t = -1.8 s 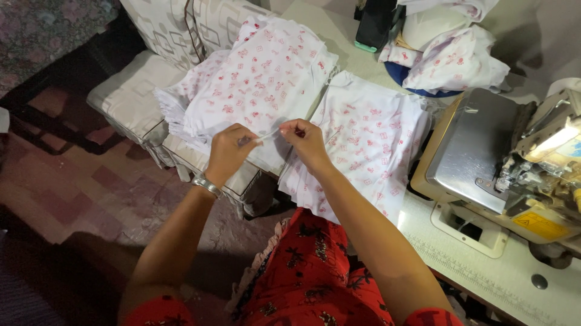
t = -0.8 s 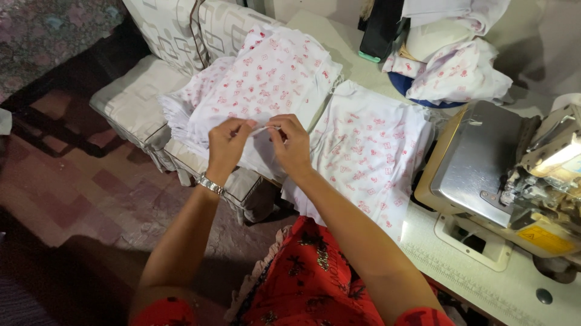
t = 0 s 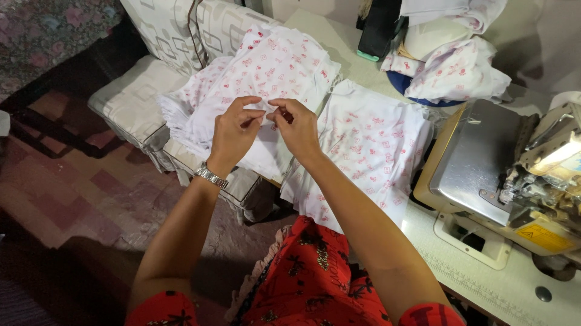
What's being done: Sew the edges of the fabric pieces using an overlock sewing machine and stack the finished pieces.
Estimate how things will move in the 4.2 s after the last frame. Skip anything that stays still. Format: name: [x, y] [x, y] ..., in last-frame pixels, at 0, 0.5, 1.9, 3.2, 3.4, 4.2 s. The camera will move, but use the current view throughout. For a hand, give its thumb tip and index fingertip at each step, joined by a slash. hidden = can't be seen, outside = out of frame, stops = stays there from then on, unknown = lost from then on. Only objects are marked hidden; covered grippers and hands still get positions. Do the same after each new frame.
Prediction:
white fabric piece with pink print: [265, 86] [267, 82] [195, 80] [494, 239] [533, 208] [521, 204]
left hand: [257, 119]/[260, 100] [260, 105]/[264, 101] outside outside outside outside
right hand: [273, 113]/[270, 108] [275, 111]/[274, 110] [299, 78]/[301, 53] [510, 189]/[553, 185] [537, 187]/[550, 178] [487, 212]/[532, 204]

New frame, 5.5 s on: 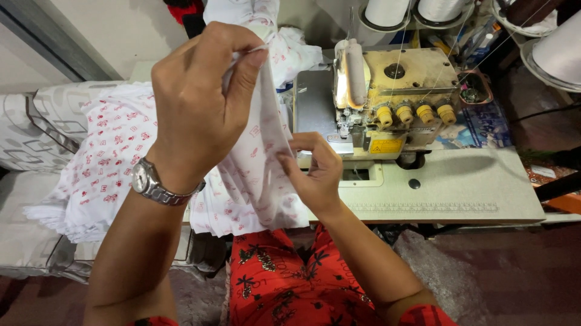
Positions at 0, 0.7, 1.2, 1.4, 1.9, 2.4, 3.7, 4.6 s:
white fabric piece with pink print: [261, 158] [275, 188] [311, 178] stops
left hand: [255, 46]/[252, 50] [236, 131]/[242, 129] [336, 118]/[336, 113] [333, 116]/[333, 112] [329, 113]/[330, 111] [335, 116]/[334, 115] [341, 117]/[340, 117] [335, 112]/[333, 114]
right hand: [279, 152]/[286, 149] [323, 218]/[322, 221] [334, 189]/[340, 176] [332, 170]/[338, 165] [334, 167]/[339, 164] [338, 164]/[344, 162] [346, 163]/[354, 160] [345, 177]/[353, 171]

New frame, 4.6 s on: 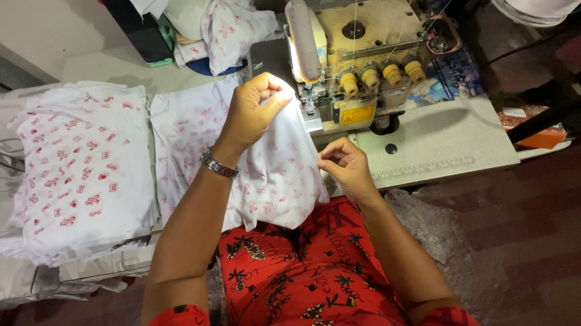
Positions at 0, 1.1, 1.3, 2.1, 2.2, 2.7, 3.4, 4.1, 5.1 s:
white fabric piece with pink print: [280, 168] [285, 168] [281, 182] [290, 180] [289, 170] stops
left hand: [290, 93]/[288, 95] [289, 95]/[286, 96] [265, 115]/[268, 114] [314, 102]/[313, 99] [313, 100]/[314, 99] [308, 103]/[310, 102] [310, 106]/[312, 105] [313, 106]/[314, 107] [307, 102]/[308, 103]
right hand: [316, 160]/[324, 153] [321, 160]/[326, 154] [316, 180]/[316, 179] [325, 161]/[333, 148] [320, 154]/[334, 141] [310, 145]/[322, 140] [316, 141]/[323, 141] [311, 144]/[322, 142] [318, 143]/[324, 144]

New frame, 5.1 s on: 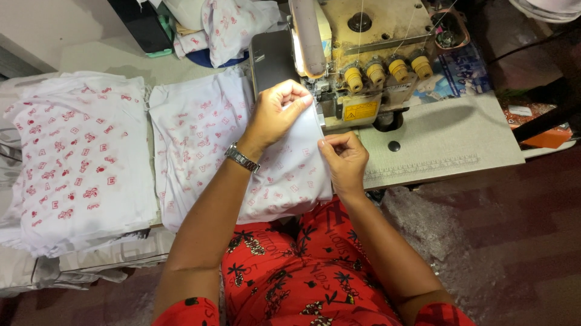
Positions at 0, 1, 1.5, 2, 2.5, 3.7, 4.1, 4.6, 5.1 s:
white fabric piece with pink print: [287, 166] [288, 167] [289, 169] [290, 169] [292, 170] [288, 158] [281, 162] [272, 165] [275, 165]
left hand: [309, 98]/[311, 98] [306, 99]/[304, 103] [305, 99]/[305, 103] [307, 105]/[304, 107] [308, 107]/[297, 109] [325, 137]/[305, 103] [264, 170]/[252, 161] [228, 159]/[214, 135] [260, 187]/[252, 182]
right hand: [320, 140]/[326, 141] [315, 148]/[326, 140] [310, 150]/[327, 141] [317, 154]/[326, 147] [318, 158]/[324, 152] [330, 149]/[332, 143] [312, 189]/[311, 181] [316, 207]/[314, 203] [307, 229]/[298, 225]

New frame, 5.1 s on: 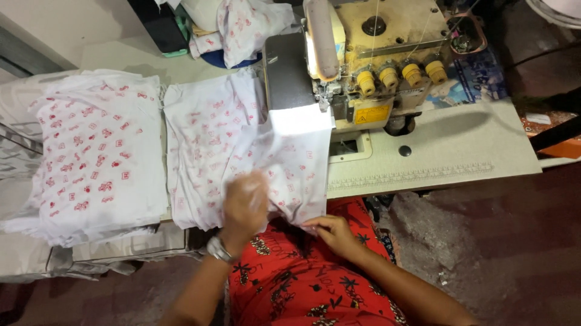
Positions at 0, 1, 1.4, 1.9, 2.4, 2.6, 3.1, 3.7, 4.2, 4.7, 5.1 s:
white fabric piece with pink print: [283, 165] [275, 175] [279, 171] [278, 171] [272, 165] [272, 167] [270, 165] [265, 167] stops
left hand: [267, 186]/[260, 181] [260, 199]/[263, 190] [294, 234]/[297, 226] [296, 235]/[301, 224] [281, 210]/[272, 183] [265, 196]/[275, 197] [279, 210]/[274, 198] [250, 184]/[250, 188] [247, 187]/[244, 182] [250, 194]/[252, 183] [249, 196]/[253, 183]
right hand: [313, 230]/[303, 225] [304, 206]/[299, 202] [312, 218]/[323, 200] [305, 225]/[313, 210] [291, 194]/[299, 176] [283, 193]/[279, 178] [273, 185]/[263, 183] [261, 183]/[260, 186] [245, 202]/[248, 202] [251, 186]/[255, 184] [252, 187]/[254, 185]

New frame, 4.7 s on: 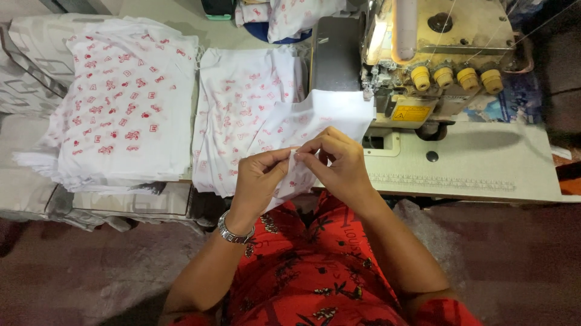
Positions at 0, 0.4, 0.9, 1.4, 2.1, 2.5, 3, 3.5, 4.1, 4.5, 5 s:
white fabric piece with pink print: [310, 138] [311, 137] [314, 142] [320, 157] [314, 157] [312, 155] [313, 157] [314, 155] [315, 152] [318, 153] [320, 154]
left hand: [290, 162]/[293, 153] [290, 163]/[296, 151] [298, 172]/[301, 172] [348, 244]/[346, 244] [348, 249]/[346, 246] [349, 247]/[340, 245] [350, 247]/[342, 245] [350, 248]/[345, 245] [354, 245]/[346, 243] stops
right hand: [297, 152]/[302, 152] [298, 153]/[302, 152] [351, 143]/[360, 143] [358, 161]/[370, 153] [345, 185]/[350, 178] [347, 203]/[352, 201] [353, 189]/[357, 181] [356, 178]/[359, 173] [355, 188]/[356, 182] [360, 192]/[361, 187] [364, 191]/[368, 187]

